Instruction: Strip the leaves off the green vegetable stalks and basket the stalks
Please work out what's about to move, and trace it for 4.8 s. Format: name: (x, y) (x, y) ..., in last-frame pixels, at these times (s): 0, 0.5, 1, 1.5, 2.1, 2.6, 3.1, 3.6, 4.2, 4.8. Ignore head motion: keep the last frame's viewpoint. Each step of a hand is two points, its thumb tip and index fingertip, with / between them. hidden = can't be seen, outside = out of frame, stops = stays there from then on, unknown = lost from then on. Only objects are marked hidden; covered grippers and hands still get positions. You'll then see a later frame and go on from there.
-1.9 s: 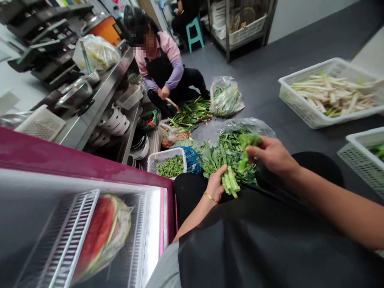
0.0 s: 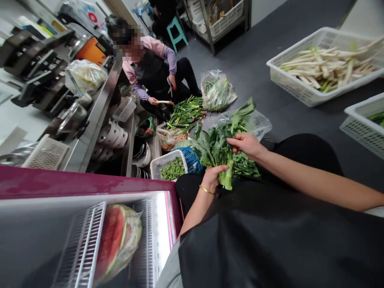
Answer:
bunch of leafy green stalks: (218, 157) (214, 164) (207, 166) (207, 170) (206, 172) (204, 172) (201, 167) (214, 160) (218, 156) (216, 160)
single green vegetable stalk: hidden hidden (226, 160) (234, 144) (240, 139) (244, 140) (248, 134) (233, 167) hidden hidden
left hand: (230, 168)/(227, 161) (222, 167)/(221, 164) (212, 166)/(213, 165) (208, 165)/(208, 166) (204, 167)/(205, 167) (204, 168)/(205, 167) (206, 166)/(207, 163) (223, 172)/(220, 168) (228, 164)/(226, 162) (219, 163)/(220, 161)
right hand: (225, 141)/(233, 146) (227, 156)/(226, 157) (234, 147)/(228, 146) (234, 141)/(231, 135) (244, 133)/(239, 131) (252, 128)/(241, 130) (253, 125)/(242, 132) (240, 170)/(238, 166) (261, 134)/(260, 141) (222, 145)/(228, 148)

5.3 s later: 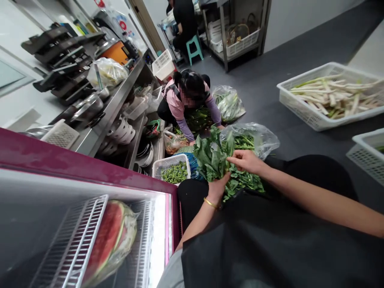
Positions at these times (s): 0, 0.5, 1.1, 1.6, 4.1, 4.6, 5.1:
bunch of leafy green stalks: (215, 160) (218, 174) (216, 163) (214, 172) (222, 170) (218, 164) (213, 168)
left hand: (230, 172)/(224, 170) (220, 171)/(222, 171) (228, 169)/(226, 169) (216, 166)/(222, 170) (223, 172)/(224, 174) (229, 173)/(222, 168) (217, 173)/(217, 171)
right hand: (225, 159)/(234, 163) (232, 165)/(233, 168) (224, 158)/(232, 163) (229, 180)/(231, 182) (232, 164)/(234, 168) (225, 160)/(232, 167) (247, 187)/(252, 184)

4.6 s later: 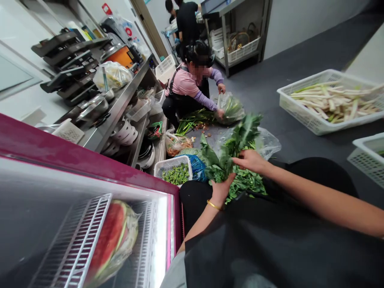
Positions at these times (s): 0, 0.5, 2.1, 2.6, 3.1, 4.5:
bunch of leafy green stalks: (222, 163) (217, 167) (218, 169) (218, 167) (214, 168) (228, 164)
left hand: (233, 173)/(226, 168) (221, 172)/(221, 171) (225, 171)/(227, 174) (228, 170)/(226, 169) (228, 174)/(221, 171) (229, 172)/(239, 167)
right hand: (229, 160)/(236, 167) (251, 187)/(255, 184) (231, 163)/(236, 170) (227, 156)/(232, 164) (228, 150)/(236, 158) (241, 153)/(243, 155)

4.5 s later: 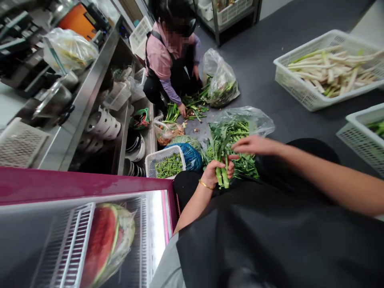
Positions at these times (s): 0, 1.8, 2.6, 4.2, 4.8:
bunch of leafy green stalks: (221, 157) (199, 162) (221, 166) (230, 152) (234, 152)
left hand: (222, 166)/(232, 159) (216, 160)/(212, 158) (222, 160)/(225, 165) (235, 156)/(234, 158) (235, 157)/(236, 160)

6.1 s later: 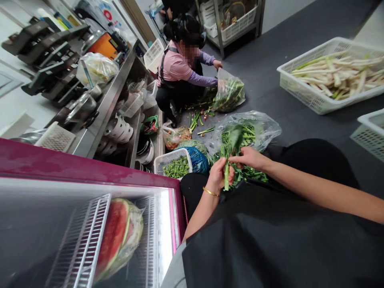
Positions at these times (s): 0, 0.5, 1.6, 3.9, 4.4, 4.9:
clear plastic bag of greens: (247, 134) (247, 134) (247, 134) (245, 118) (246, 125) (241, 127)
left hand: (226, 157)/(229, 164) (228, 158)/(225, 159) (225, 152)/(225, 159) (228, 103)/(232, 105) (247, 129)/(245, 131) (246, 126)/(244, 129)

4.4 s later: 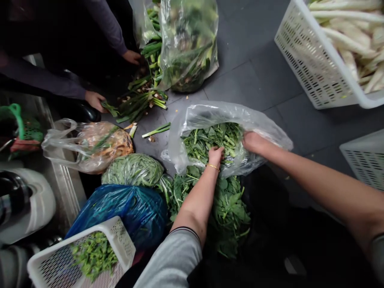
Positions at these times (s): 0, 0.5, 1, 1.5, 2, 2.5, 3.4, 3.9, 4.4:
clear plastic bag of greens: (225, 140) (217, 142) stops
bunch of leafy green stalks: (216, 144) (214, 144) (200, 179) outside hidden hidden hidden hidden hidden
left hand: (226, 145)/(221, 147) (224, 139)/(219, 142) (208, 180)/(208, 181) unknown
right hand: (238, 140)/(237, 141) (217, 150)/(220, 149) (223, 202)/(225, 200) unknown

